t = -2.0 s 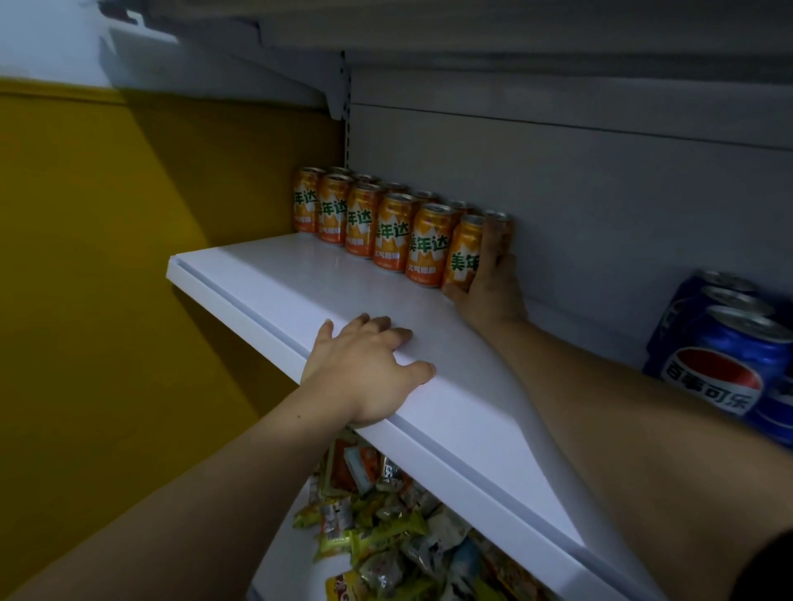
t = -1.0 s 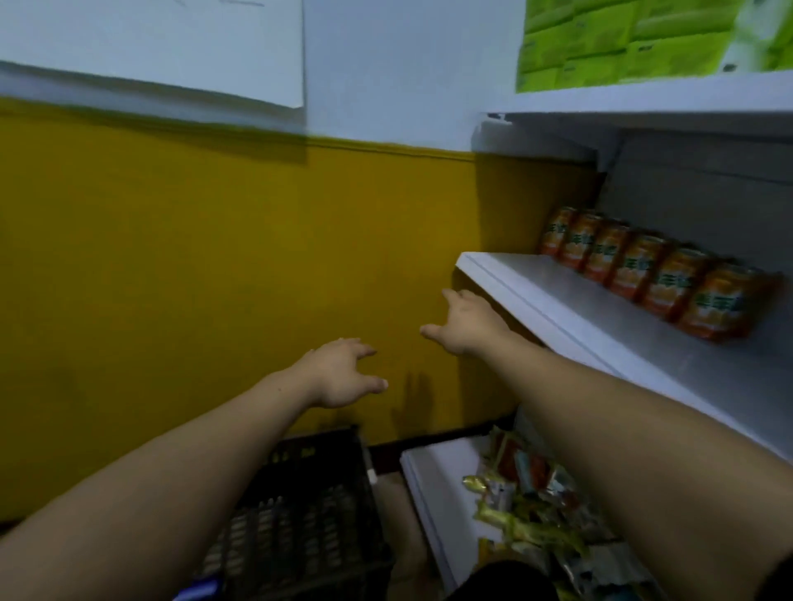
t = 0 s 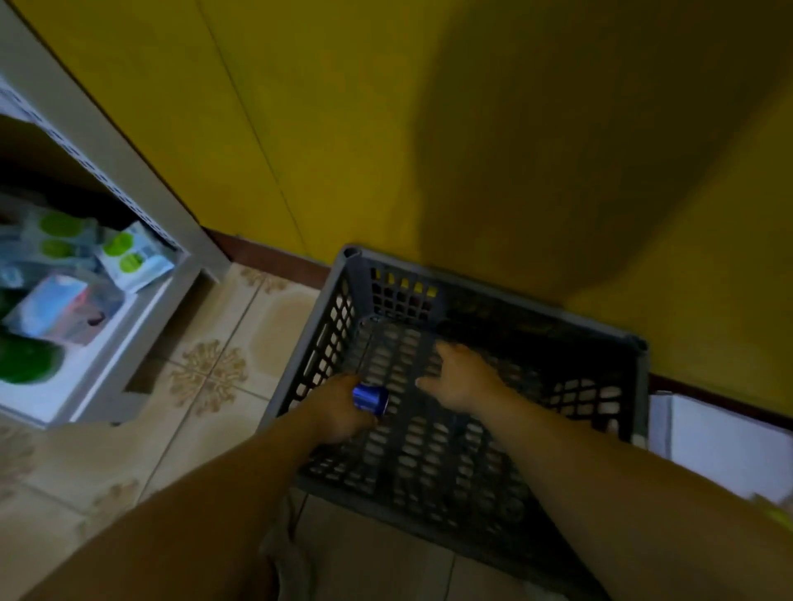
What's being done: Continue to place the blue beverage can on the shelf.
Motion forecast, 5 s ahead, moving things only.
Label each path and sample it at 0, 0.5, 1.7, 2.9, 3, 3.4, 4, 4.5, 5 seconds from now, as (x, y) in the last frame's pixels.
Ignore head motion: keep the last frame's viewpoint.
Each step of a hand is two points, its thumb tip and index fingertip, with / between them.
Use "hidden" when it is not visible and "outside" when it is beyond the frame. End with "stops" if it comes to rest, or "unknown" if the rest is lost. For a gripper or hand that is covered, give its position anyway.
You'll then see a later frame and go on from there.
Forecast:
left hand: (377, 421)/(369, 405) (356, 413)/(348, 384) unknown
right hand: (412, 374)/(437, 340) (360, 420)/(375, 374) unknown

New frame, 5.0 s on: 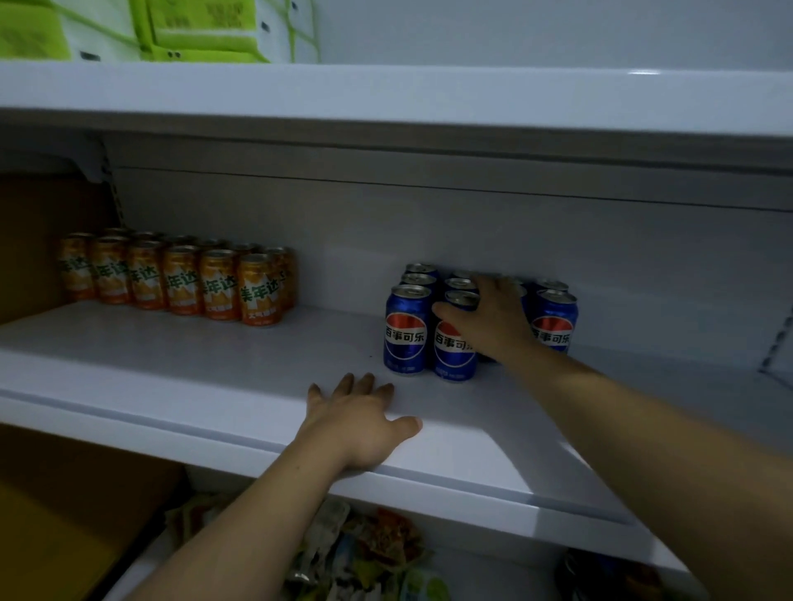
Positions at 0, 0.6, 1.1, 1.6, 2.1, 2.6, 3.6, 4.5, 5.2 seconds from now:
left hand: (417, 413)/(395, 377) (417, 412)/(395, 376) (417, 412)/(394, 376) (421, 409)/(391, 375) (419, 373)/(386, 323) (421, 375)/(387, 329) (425, 380)/(387, 331) (385, 438)/(349, 395) (332, 392)/(304, 356)
right hand: (435, 304)/(470, 271) (435, 258)/(458, 267) (442, 272)/(450, 301) (440, 332)/(463, 285) (433, 332)/(469, 284) (512, 319)/(555, 283) (511, 314)/(557, 283) (424, 335)/(452, 288) (391, 308)/(410, 266)

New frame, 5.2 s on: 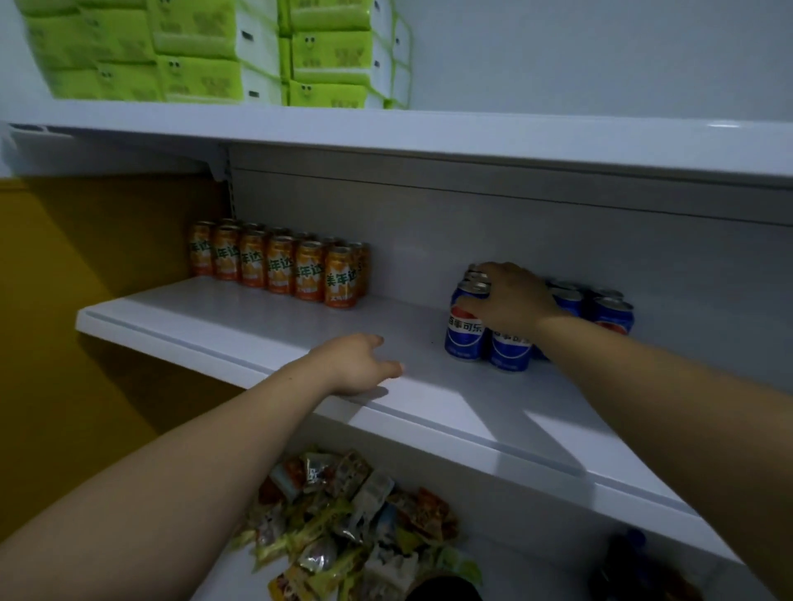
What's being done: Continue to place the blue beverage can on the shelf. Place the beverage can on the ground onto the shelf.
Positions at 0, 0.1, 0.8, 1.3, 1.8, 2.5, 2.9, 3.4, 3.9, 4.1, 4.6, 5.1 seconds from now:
left hand: (405, 362)/(380, 333) (432, 364)/(410, 330) (703, 478)/(674, 415) outside outside outside outside outside outside outside outside outside
right hand: (457, 299)/(475, 265) (481, 302)/(501, 268) (730, 421)/(791, 393) outside outside outside outside outside outside outside outside outside

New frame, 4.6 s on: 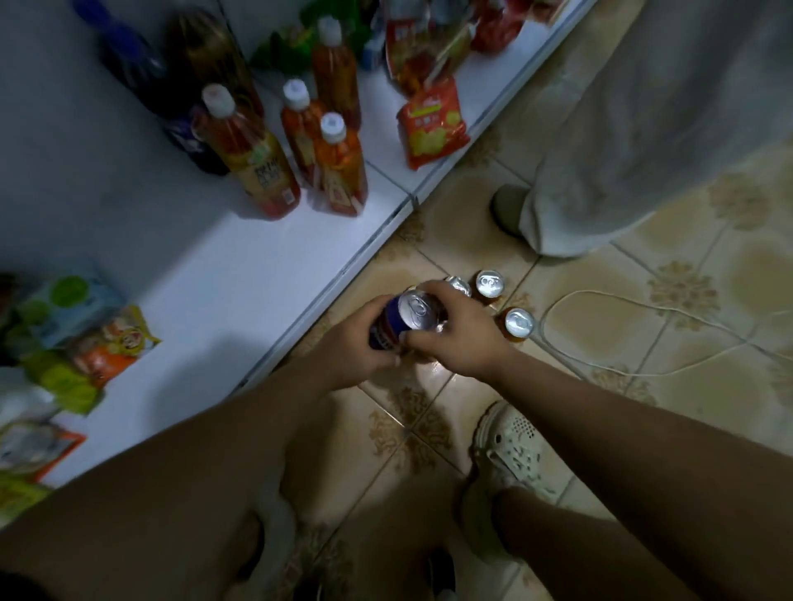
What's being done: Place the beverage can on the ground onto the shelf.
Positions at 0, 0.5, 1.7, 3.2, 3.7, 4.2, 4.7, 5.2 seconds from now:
left hand: (404, 362)/(407, 299) (347, 234)/outside unknown

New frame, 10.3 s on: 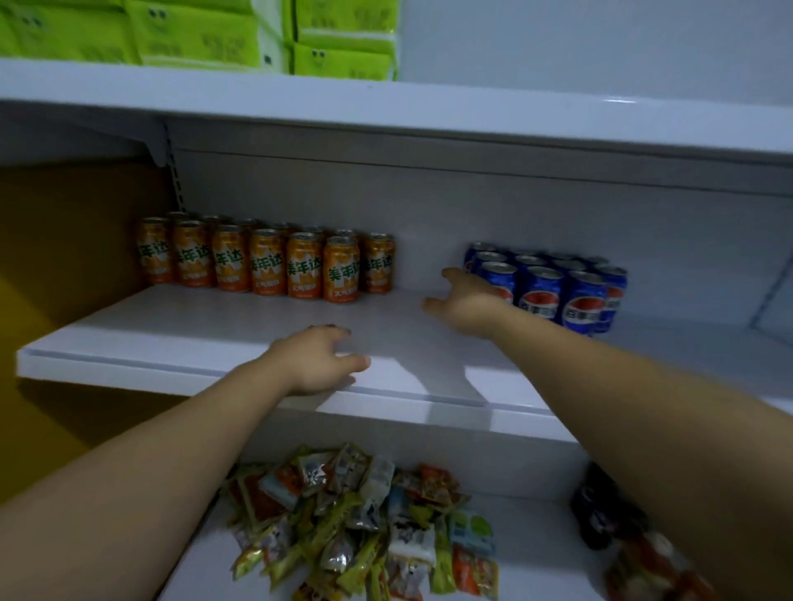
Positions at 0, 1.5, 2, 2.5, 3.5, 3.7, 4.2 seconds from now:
blue Pepsi can: hidden outside outside outside outside outside (669, 371)
left hand: (372, 356)/(348, 326) outside unknown
right hand: (421, 296)/(444, 264) outside outside outside outside outside (649, 362)/(681, 325)

